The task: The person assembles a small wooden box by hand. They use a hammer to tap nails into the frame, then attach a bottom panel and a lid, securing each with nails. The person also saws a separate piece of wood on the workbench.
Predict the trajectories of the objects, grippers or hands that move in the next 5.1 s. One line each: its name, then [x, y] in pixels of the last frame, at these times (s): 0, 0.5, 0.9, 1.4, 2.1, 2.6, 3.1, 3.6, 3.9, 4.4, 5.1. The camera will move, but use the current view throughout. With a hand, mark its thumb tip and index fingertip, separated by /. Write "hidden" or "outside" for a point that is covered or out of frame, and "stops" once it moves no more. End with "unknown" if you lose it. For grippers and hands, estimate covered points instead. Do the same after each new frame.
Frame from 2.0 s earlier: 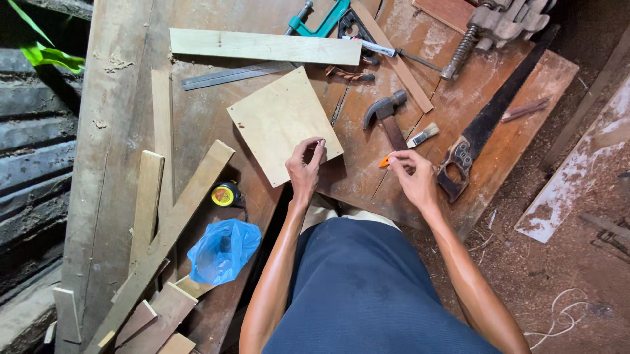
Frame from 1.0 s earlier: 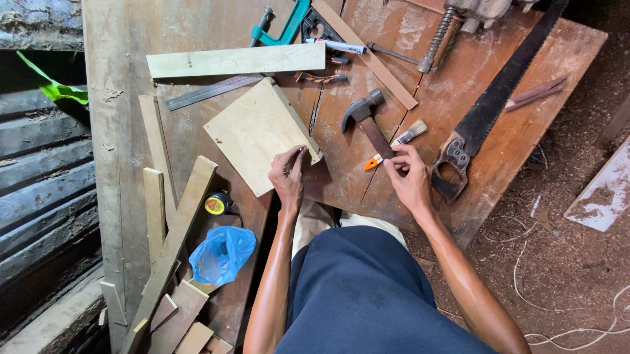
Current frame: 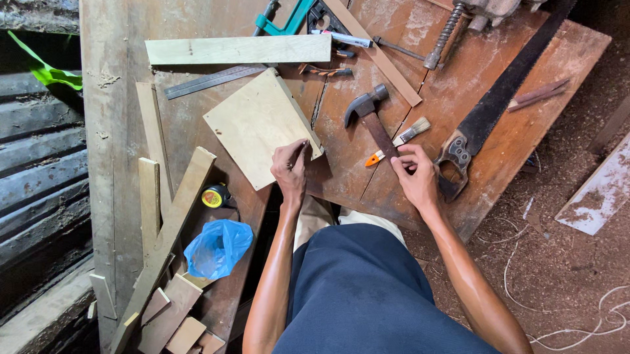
claw hammer with wooden handle: [380, 136] [380, 136] [380, 136] [381, 134] [372, 167] [354, 168] [354, 165] [362, 165] [354, 166] [351, 167] [371, 175]
left hand: [302, 149]/[301, 141] [302, 150]/[302, 140] [302, 151]/[301, 140] [306, 151]/[303, 137] [313, 149]/[309, 135] [314, 148]/[309, 136] [313, 148]/[309, 135] [284, 137]/[259, 116] [278, 135]/[257, 116] stops
right hand: [393, 159]/[400, 150] [395, 158]/[401, 148] [393, 157]/[403, 146] [392, 159]/[399, 156] [400, 188]/[413, 199] [385, 184]/[398, 194] [392, 183]/[399, 197] [395, 181]/[406, 189] [386, 178]/[401, 187] [389, 178]/[403, 192] [384, 180]/[397, 191]

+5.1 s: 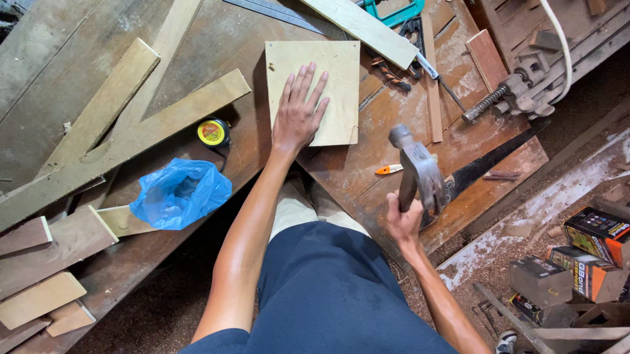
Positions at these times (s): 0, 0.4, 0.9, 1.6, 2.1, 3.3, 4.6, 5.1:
small wooden box: [313, 93] [311, 95] [313, 95] [312, 91] [309, 93] [308, 88] [338, 149] [399, 170]
claw hammer with wooden handle: [413, 179] [416, 175] [415, 167] [394, 177] [376, 166] [374, 160] [408, 172] [408, 172]
left hand: [326, 101]/[324, 72] [326, 102]/[324, 73] [324, 101]/[321, 72] [324, 99]/[322, 71] [325, 100]/[323, 72] [322, 97]/[321, 68] [331, 154]/[351, 168] [329, 157]/[336, 150]
right hand: [389, 193]/[390, 207] [391, 196]/[391, 211] [392, 191]/[390, 205] [382, 189]/[387, 202] [375, 190]/[380, 207] [376, 188]/[382, 201] [371, 242]/[375, 207] [362, 220]/[357, 211]

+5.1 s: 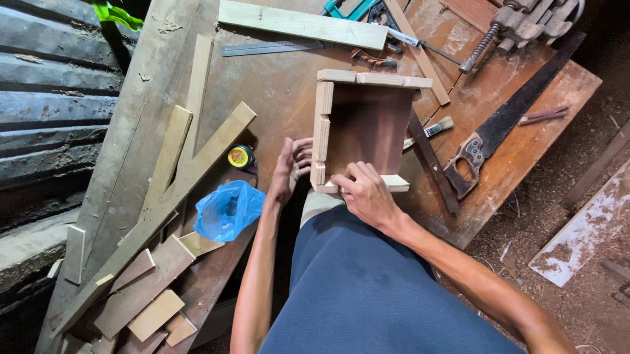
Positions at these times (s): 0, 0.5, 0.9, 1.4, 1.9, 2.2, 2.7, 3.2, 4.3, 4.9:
small wooden box: [364, 132] [349, 129] [328, 126] [333, 122] [322, 110] [322, 106] [328, 110] [336, 111] [339, 125] [341, 120]
wide pale wooden plank: [303, 26] [303, 26] [303, 26] [303, 26] [303, 26] [303, 26] [302, 21] [339, 47] [364, 158] [368, 156]
left hand: [299, 141]/[315, 137] [323, 164]/[315, 170] [300, 154]/[296, 159] [300, 148]/[291, 157] [287, 133]/[284, 145] [303, 135]/[304, 145] [310, 139]/[316, 154] [318, 128]/[304, 122] [359, 102]/[361, 77] [369, 92]/[375, 79]
right hand: [349, 190]/[337, 181] [345, 179]/[334, 172] [361, 171]/[358, 160] [359, 169]/[357, 160] [341, 164]/[341, 146] [348, 150]/[348, 140] [345, 35]/[334, 11] [371, 104]/[387, 79] [365, 195]/[361, 201] [358, 198]/[358, 199]

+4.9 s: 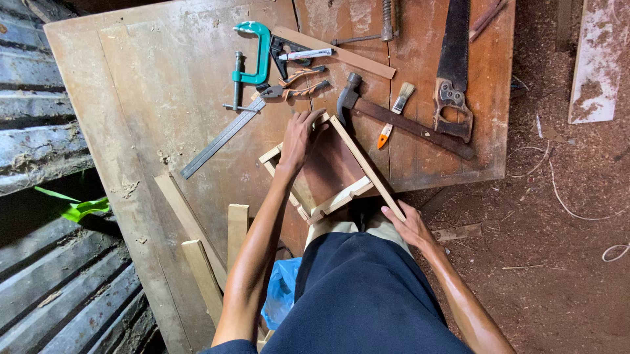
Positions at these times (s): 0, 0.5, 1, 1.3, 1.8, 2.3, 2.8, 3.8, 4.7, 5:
small wooden box: [320, 165] [318, 167] [318, 168] [318, 168] [315, 167] [311, 165] [308, 162] [308, 165] [302, 170] [302, 169]
wide pale wooden plank: [367, 167] [367, 168] [365, 170] [364, 168] [361, 169] [356, 166] [353, 163] [367, 187] [356, 189] [356, 188]
white marker pen: [306, 54] [306, 54] [306, 54] [306, 54] [306, 54] [306, 54] [306, 54] [306, 54] [329, 60] [364, 142]
left hand: [326, 125]/[322, 110] [313, 128]/[326, 107] [322, 126]/[335, 112] [321, 127]/[333, 112] [320, 128]/[332, 111] [317, 125]/[327, 111] [312, 122]/[324, 107] [314, 127]/[329, 114] [315, 133]/[333, 121] [314, 132]/[333, 120]
right hand: [386, 209]/[387, 206] [385, 210]/[387, 206] [381, 212]/[384, 209] [380, 210]/[384, 207] [376, 212]/[381, 210] [375, 210]/[380, 215] [371, 211]/[378, 215] [381, 195]/[396, 196] [336, 68]/[340, 59] [376, 145]/[386, 137]

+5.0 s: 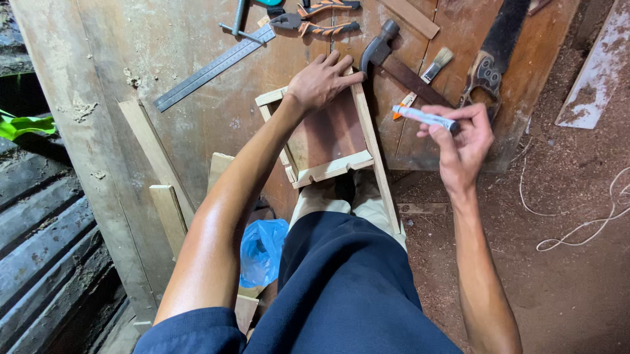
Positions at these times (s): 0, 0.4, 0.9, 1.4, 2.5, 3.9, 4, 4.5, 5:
small wooden box: [316, 128] [315, 127] [315, 132] [314, 133] [310, 132] [300, 123] [299, 115] stops
wide pale wooden plank: [376, 158] [371, 147] [376, 157] [375, 158] [373, 158] [417, 137] [417, 135] [416, 124] [467, 159]
white marker pen: [425, 118] [375, 168] [351, 163] [351, 164] [359, 175] [401, 22] stops
left hand: [337, 85]/[362, 75] [338, 86]/[362, 76] [337, 88]/[363, 76] [336, 87]/[362, 76] [333, 88]/[358, 76] [379, 112]/[366, 100] [400, 137]/[390, 125] [424, 158]/[412, 159] [428, 167]/[431, 147]
right hand: [434, 121]/[445, 114] [372, 183]/[370, 170] [342, 182]/[334, 168] [341, 181]/[334, 167] [349, 201]/[336, 184] [417, 178]/[411, 158] [421, 172]/[413, 152] [443, 169]/[453, 137] [474, 173]/[471, 152]

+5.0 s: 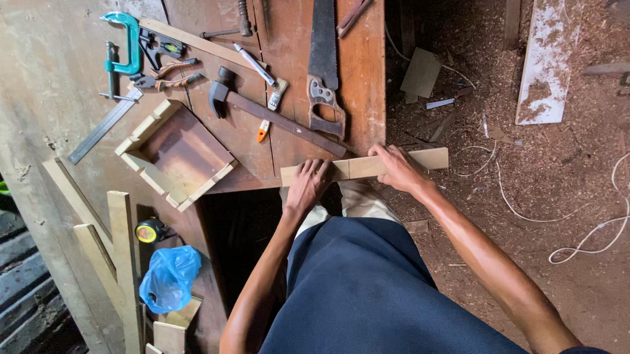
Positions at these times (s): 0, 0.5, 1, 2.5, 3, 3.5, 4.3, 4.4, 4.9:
claw hammer with wooden handle: [271, 117] [271, 117] [271, 117] [271, 117] [272, 104] [256, 113] [231, 108] stops
wide pale wooden plank: [364, 167] [383, 158] [366, 116] [385, 151] [385, 151] [385, 151] [377, 145] [375, 144] [391, 144]
hand saw: [324, 57] [324, 57] [324, 57] [324, 57] [328, 45] [339, 48] [445, 80] [461, 90] [449, 125]
left hand: [327, 180]/[326, 160] [347, 169]/[343, 146] [359, 137]/[353, 126] [349, 165]/[356, 144] [347, 167]/[345, 137] [317, 188]/[315, 169] [356, 162]/[353, 139] [353, 155]/[355, 136] [386, 129]/[382, 103]
right hand: [381, 180]/[371, 160] [403, 175]/[403, 151] [357, 173]/[367, 147] [340, 113]/[340, 111] [323, 120]/[331, 108] [338, 122]/[342, 97] [442, 137]/[441, 149] [452, 145]/[450, 160] [444, 175]/[436, 196]

